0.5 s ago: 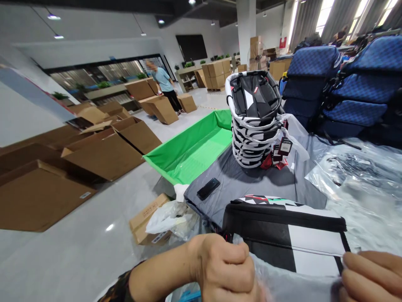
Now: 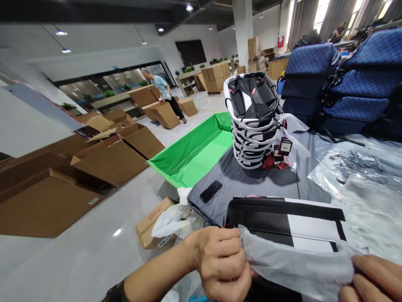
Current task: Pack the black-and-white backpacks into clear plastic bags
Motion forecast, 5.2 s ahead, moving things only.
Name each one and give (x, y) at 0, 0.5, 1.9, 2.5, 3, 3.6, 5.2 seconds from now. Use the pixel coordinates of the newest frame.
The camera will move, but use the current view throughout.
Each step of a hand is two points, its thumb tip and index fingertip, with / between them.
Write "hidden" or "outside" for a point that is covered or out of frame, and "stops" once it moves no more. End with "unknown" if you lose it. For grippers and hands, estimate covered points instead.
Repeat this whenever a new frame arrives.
black-and-white backpack: (286, 243) (294, 236) (287, 238) (286, 238) (294, 246) (300, 280) hidden
white translucent wrapping sheet: (298, 267) (333, 266) (286, 205) (290, 211) (291, 222) (301, 266) hidden
left hand: (249, 277)/(236, 279) (327, 294)/(300, 262) (268, 210)/(277, 192) (263, 215)/(265, 209) (289, 250)/(278, 184) (355, 220)/(361, 294) unknown

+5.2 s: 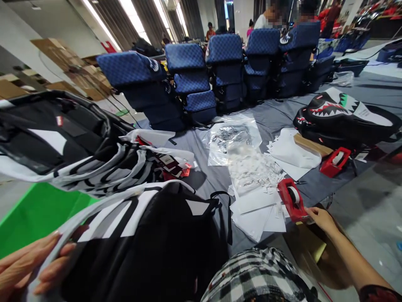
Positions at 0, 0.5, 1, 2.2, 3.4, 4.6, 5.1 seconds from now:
black-and-white backpack: hidden hidden (180, 245) (186, 261) (189, 241) hidden hidden
white translucent wrapping sheet: hidden hidden (89, 269) outside (63, 283) hidden hidden
right hand: (307, 206)/(309, 212) (310, 214)/(313, 219) (235, 199)/(242, 208) (57, 294)/(140, 249) (167, 256)/(182, 212) unknown

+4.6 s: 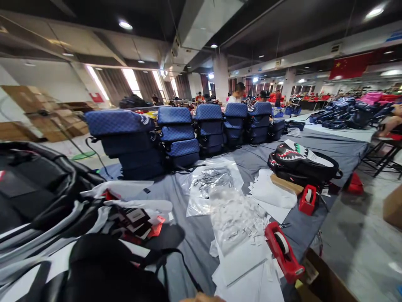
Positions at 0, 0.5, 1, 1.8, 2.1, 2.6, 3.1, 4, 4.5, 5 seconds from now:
black-and-white backpack: hidden hidden outside outside outside outside outside outside (94, 300) outside
white translucent wrapping sheet: hidden hidden hidden (241, 294) (238, 292) outside outside outside outside outside

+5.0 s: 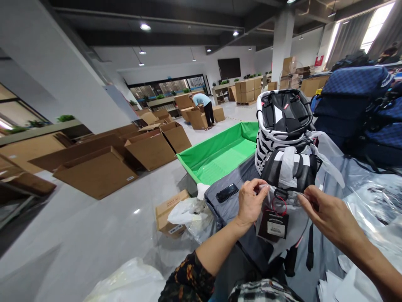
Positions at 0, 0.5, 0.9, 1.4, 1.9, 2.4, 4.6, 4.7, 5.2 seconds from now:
black-and-white backpack: (289, 195) (288, 202) (289, 204) (291, 203) (292, 201) (292, 203) (274, 191) (280, 199) (286, 202)
white translucent wrapping sheet: (284, 210) (278, 195) (271, 193) (275, 196) (279, 191) (278, 197) (262, 199) (269, 203) (284, 207)
left hand: (267, 186)/(266, 186) (274, 178)/(279, 172) (279, 193)/(267, 198) (269, 189)/(270, 189) (282, 200)/(278, 192) (273, 180)/(272, 190) (293, 209)/(282, 210) (299, 210)/(285, 212) (296, 201)/(284, 209)
right hand: (297, 194)/(307, 206) (275, 185)/(287, 195) (278, 191)/(270, 192) (293, 190)/(280, 191) (286, 185)/(275, 179) (289, 190)/(288, 196) outside (376, 296)/outside (285, 191)/(290, 205)

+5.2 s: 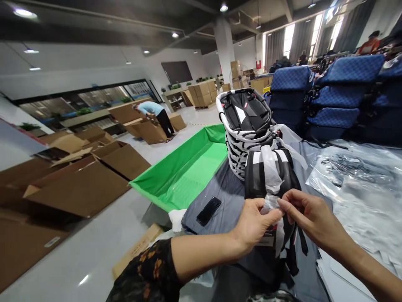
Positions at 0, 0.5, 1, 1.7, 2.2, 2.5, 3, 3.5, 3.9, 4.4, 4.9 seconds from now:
black-and-white backpack: (273, 201) (272, 200) (270, 203) (272, 203) (268, 203) (266, 206) (290, 226) (281, 221) (275, 210) (270, 205) (264, 204)
white translucent wrapping sheet: (274, 210) (274, 215) (272, 218) (270, 215) (262, 228) (311, 225) stops
left hand: (292, 209)/(279, 219) (278, 196)/(276, 215) (279, 204)/(273, 217) (274, 207)/(271, 223) unknown
right hand: (276, 200)/(283, 211) (282, 205)/(286, 205) (274, 210)/(279, 210) (283, 239)/(268, 215) (284, 289)/outside (267, 275)/(260, 276) (340, 218)/(335, 213) (249, 210)/(252, 208) (243, 221)/(241, 219) (235, 195)/(240, 202) (238, 186)/(233, 184)

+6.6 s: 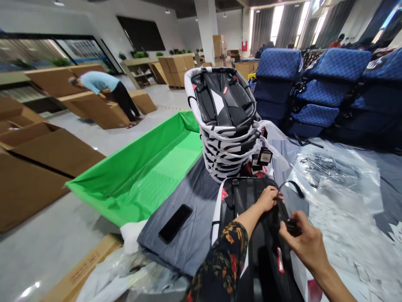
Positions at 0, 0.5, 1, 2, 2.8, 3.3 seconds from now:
black-and-white backpack: (259, 239) (258, 246) (254, 234) (253, 237) (255, 228) (254, 222)
left hand: (279, 202)/(283, 202) (279, 208)/(280, 212) (263, 255)/(262, 266) (233, 203)/(235, 202) (261, 208)/(253, 190) (261, 208)/(255, 190)
right hand: (286, 222)/(292, 221) (290, 202)/(293, 193) (254, 189)/(259, 179) (260, 205)/(258, 198) (260, 192)/(256, 186) (266, 190)/(258, 181)

